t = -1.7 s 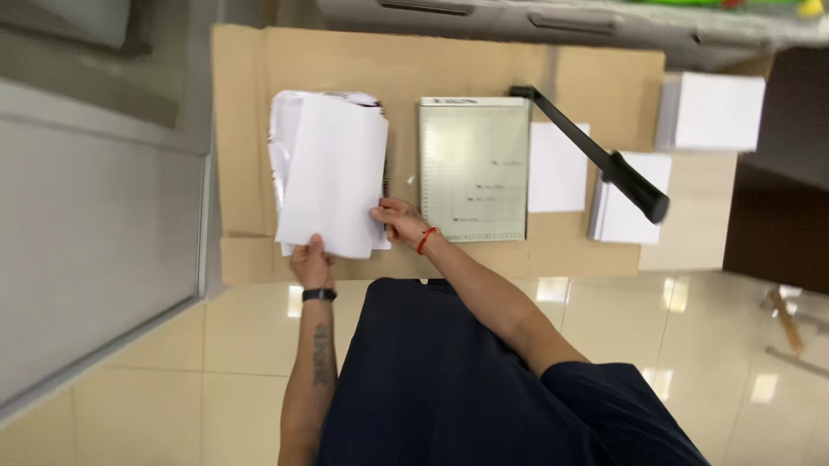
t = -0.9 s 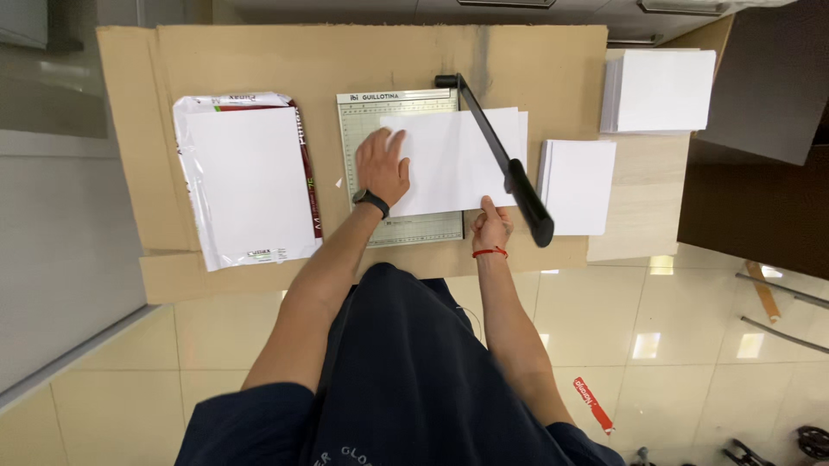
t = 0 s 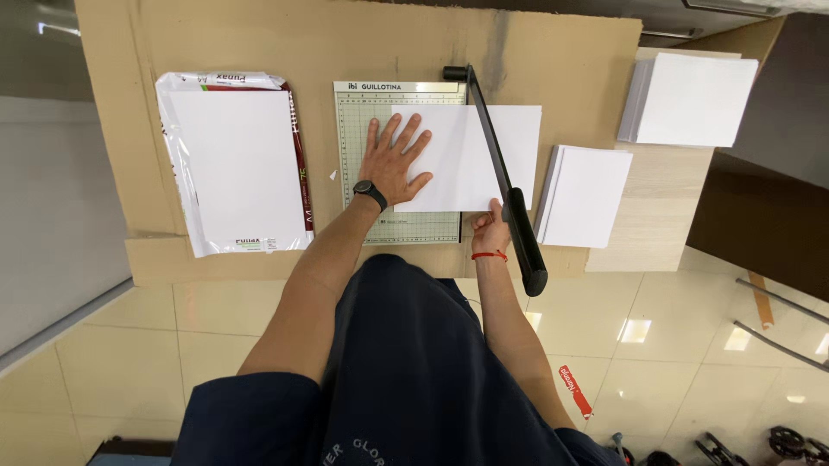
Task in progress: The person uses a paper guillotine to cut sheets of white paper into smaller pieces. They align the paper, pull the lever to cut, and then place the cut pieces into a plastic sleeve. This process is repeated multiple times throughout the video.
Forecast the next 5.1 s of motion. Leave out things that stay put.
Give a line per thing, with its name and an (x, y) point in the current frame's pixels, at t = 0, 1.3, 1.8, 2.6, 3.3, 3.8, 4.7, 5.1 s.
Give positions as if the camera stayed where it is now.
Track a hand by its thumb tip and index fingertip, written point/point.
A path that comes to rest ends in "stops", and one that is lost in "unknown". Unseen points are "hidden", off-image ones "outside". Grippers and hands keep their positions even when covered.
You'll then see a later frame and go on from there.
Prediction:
black guillotine lever: (503, 179) (476, 188) (468, 179) (509, 158) stops
white paper sheets: (466, 158) (433, 155) (431, 158) (427, 154) (504, 157) stops
left hand: (432, 173)/(431, 132) (444, 178)/(443, 134) (447, 183)/(443, 135) (441, 180)/(437, 128) (425, 206)/(408, 167) (311, 244)/(289, 225) (266, 233)/(259, 223) (259, 228)/(258, 222)
right hand: (492, 197)/(496, 206) (458, 276)/(468, 279) (454, 269)/(454, 274) (474, 210)/(481, 199) (526, 192)/(534, 202) (317, 235)/(334, 231) (280, 230)/(265, 211) (268, 233)/(266, 203)

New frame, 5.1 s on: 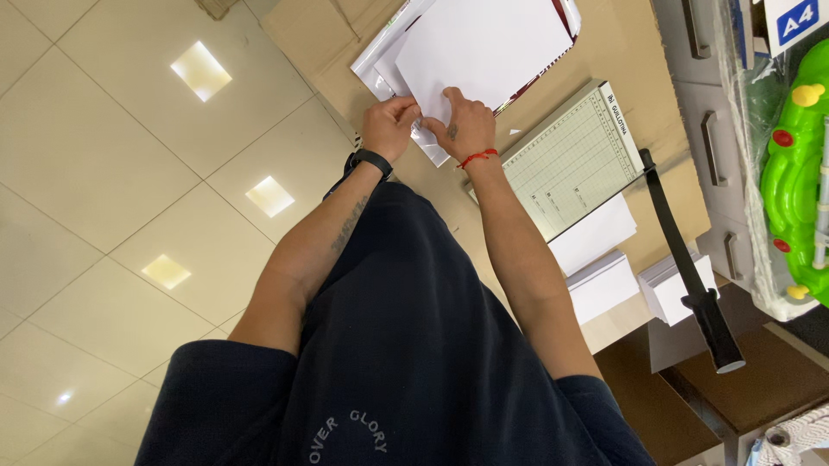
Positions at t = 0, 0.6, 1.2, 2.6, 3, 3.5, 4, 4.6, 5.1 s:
white paper sheets: (483, 52) (490, 48) (489, 49) (473, 78) (542, 208) (584, 223) (587, 218) (583, 219) (578, 214)
left hand: (417, 107)/(422, 102) (420, 108)/(424, 103) (419, 105)/(422, 100) (402, 108)/(400, 105) (509, 182)/(507, 170) (583, 200)/(604, 187) (586, 207)/(606, 183) (587, 207)/(606, 183) (592, 215)/(615, 194)
right hand: (423, 121)/(446, 95) (426, 118)/(448, 94) (429, 120)/(443, 94) (501, 137)/(496, 143) (541, 253)/(540, 256) (567, 257)/(561, 265) (566, 252)/(560, 261) stops

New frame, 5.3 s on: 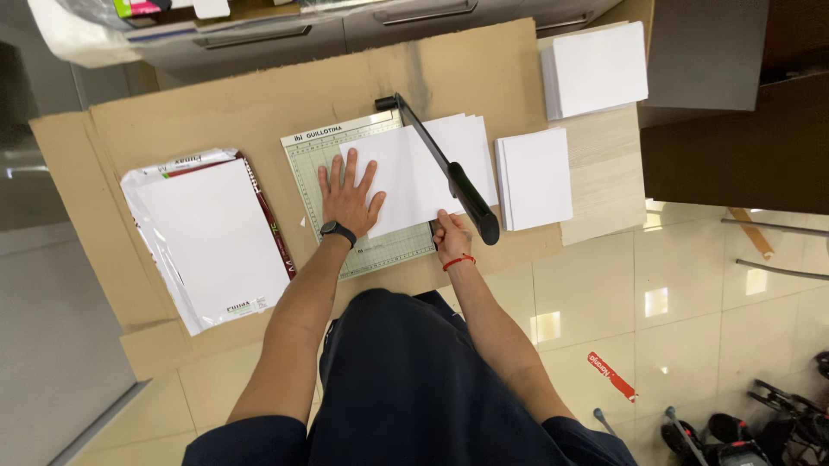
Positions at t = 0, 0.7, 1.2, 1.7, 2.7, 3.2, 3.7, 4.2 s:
black guillotine lever: (447, 167) (450, 173) (417, 187) (414, 181) (426, 157) stops
white paper sheets: (412, 175) (395, 171) (377, 179) (374, 180) (431, 164) (444, 166) stops
left hand: (386, 191)/(376, 160) (383, 188)/(380, 160) (407, 194)/(393, 156) (407, 194)/(392, 155) (414, 195)/(401, 155) (375, 245)/(362, 218) (268, 310)/(254, 302) (242, 313)/(236, 307)
right hand: (439, 209)/(445, 216) (528, 242)/(428, 224) (432, 277)/(437, 287) (430, 280)/(435, 287) (472, 187)/(472, 186) (445, 214)/(451, 223) (264, 302)/(274, 297) (265, 287)/(246, 275)

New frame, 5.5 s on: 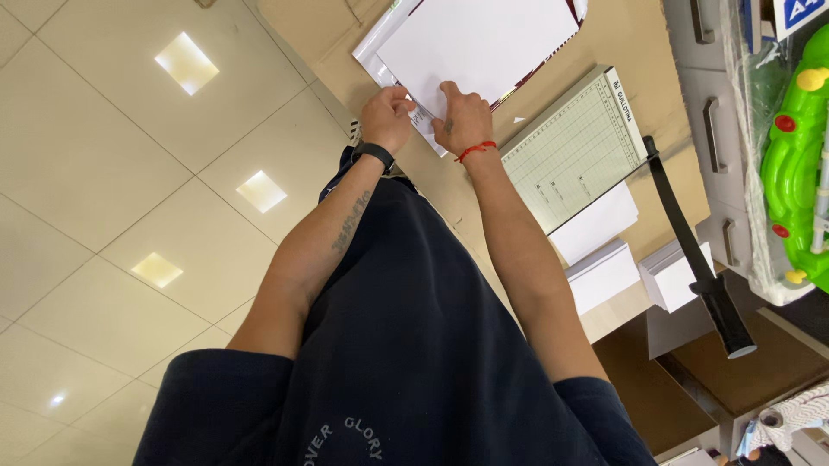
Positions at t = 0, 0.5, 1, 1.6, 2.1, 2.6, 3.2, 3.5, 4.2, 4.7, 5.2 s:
white paper sheets: (477, 47) (476, 41) (482, 43) (485, 44) (485, 42) (484, 36) (471, 49) (482, 111) (600, 232) (616, 233) (615, 235)
left hand: (398, 106)/(406, 93) (417, 113)/(419, 110) (422, 105)/(421, 101) (420, 104)/(418, 97) (420, 102)/(420, 95) (414, 117)/(408, 97) (404, 96)/(399, 93) (398, 121)/(393, 119) (578, 189)/(612, 164) (590, 208)/(612, 190) (591, 212)/(611, 191)
right hand: (435, 122)/(444, 90) (442, 113)/(445, 87) (426, 120)/(442, 85) (432, 112)/(443, 85) (429, 115)/(440, 84) (431, 115)/(437, 86) (471, 127)/(484, 127) (517, 151)/(515, 141) (569, 262)/(559, 272) (580, 257)/(572, 267) (576, 255)/(569, 265)

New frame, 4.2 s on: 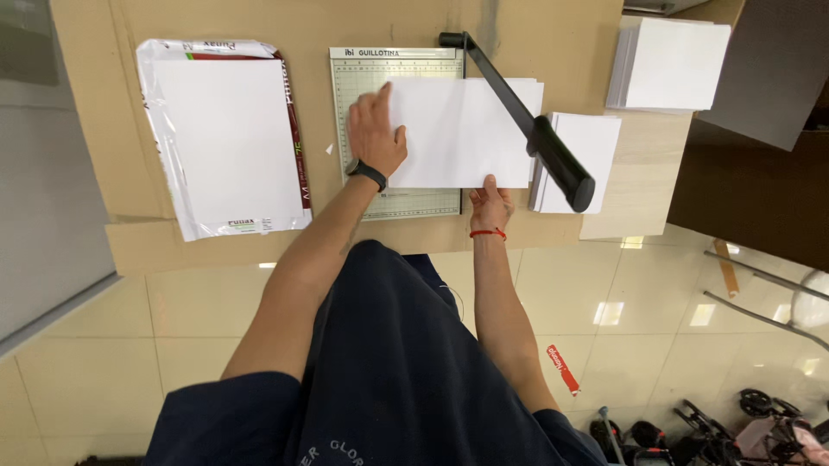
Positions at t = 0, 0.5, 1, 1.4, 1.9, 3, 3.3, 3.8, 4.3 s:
black guillotine lever: (523, 119) (523, 119) (523, 119) (523, 119) (523, 119) (459, 142) (493, 147) (505, 108) (505, 108)
white paper sheets: (461, 133) (471, 121) (474, 123) (470, 127) (472, 118) (427, 122) (427, 120) (425, 119) (492, 121)
left hand: (401, 126)/(388, 84) (425, 129)/(426, 95) (430, 130)/(427, 95) (433, 132)/(429, 97) (444, 128)/(445, 93) (452, 148)/(449, 104) (450, 142)/(450, 98) (451, 139)/(450, 96) (490, 115)/(511, 73)
right hand: (490, 173)/(492, 189) (488, 163)/(494, 176) (485, 164)/(491, 176) (483, 168)/(484, 173) (525, 171)/(517, 171) (446, 237)/(447, 241) (463, 239)/(465, 242) (465, 167)/(473, 156) (521, 163)/(524, 166)

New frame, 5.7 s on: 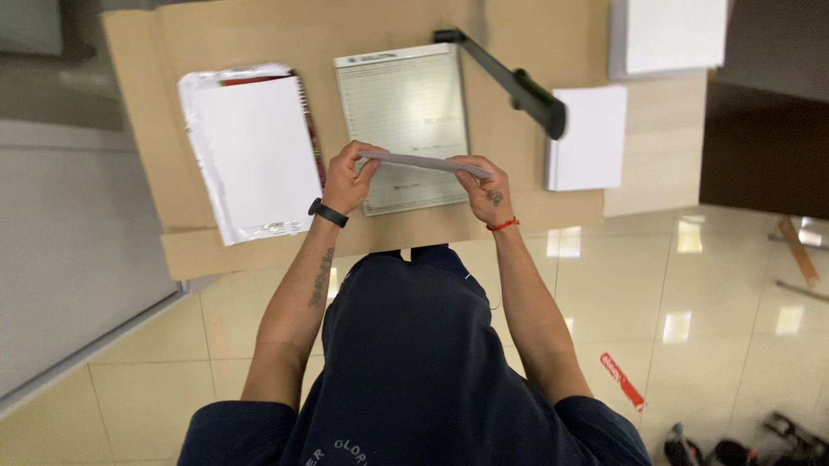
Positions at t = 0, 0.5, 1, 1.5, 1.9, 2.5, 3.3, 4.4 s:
thin pile of cut paper: (422, 162) (405, 158) (400, 157) (527, 170) (593, 151) hidden hidden hidden
thick stack of cut paper: (587, 138) (587, 138) (587, 138) (587, 138) (587, 138) (582, 197) (598, 204) (559, 139)
left hand: (380, 158)/(381, 152) (361, 157)/(367, 148) (353, 154)/(359, 149) (497, 134)/(502, 129) (570, 112)/(579, 98) (586, 180)/(578, 153) (570, 208)/(562, 148) (538, 146)/(522, 127)
right hand: (455, 170)/(452, 160) (445, 166)/(437, 159) (437, 167)/(446, 182) (535, 205)/(531, 201) (589, 186)/(576, 198) (620, 205)/(589, 214) (627, 226)/(631, 208) (576, 147)/(592, 125)

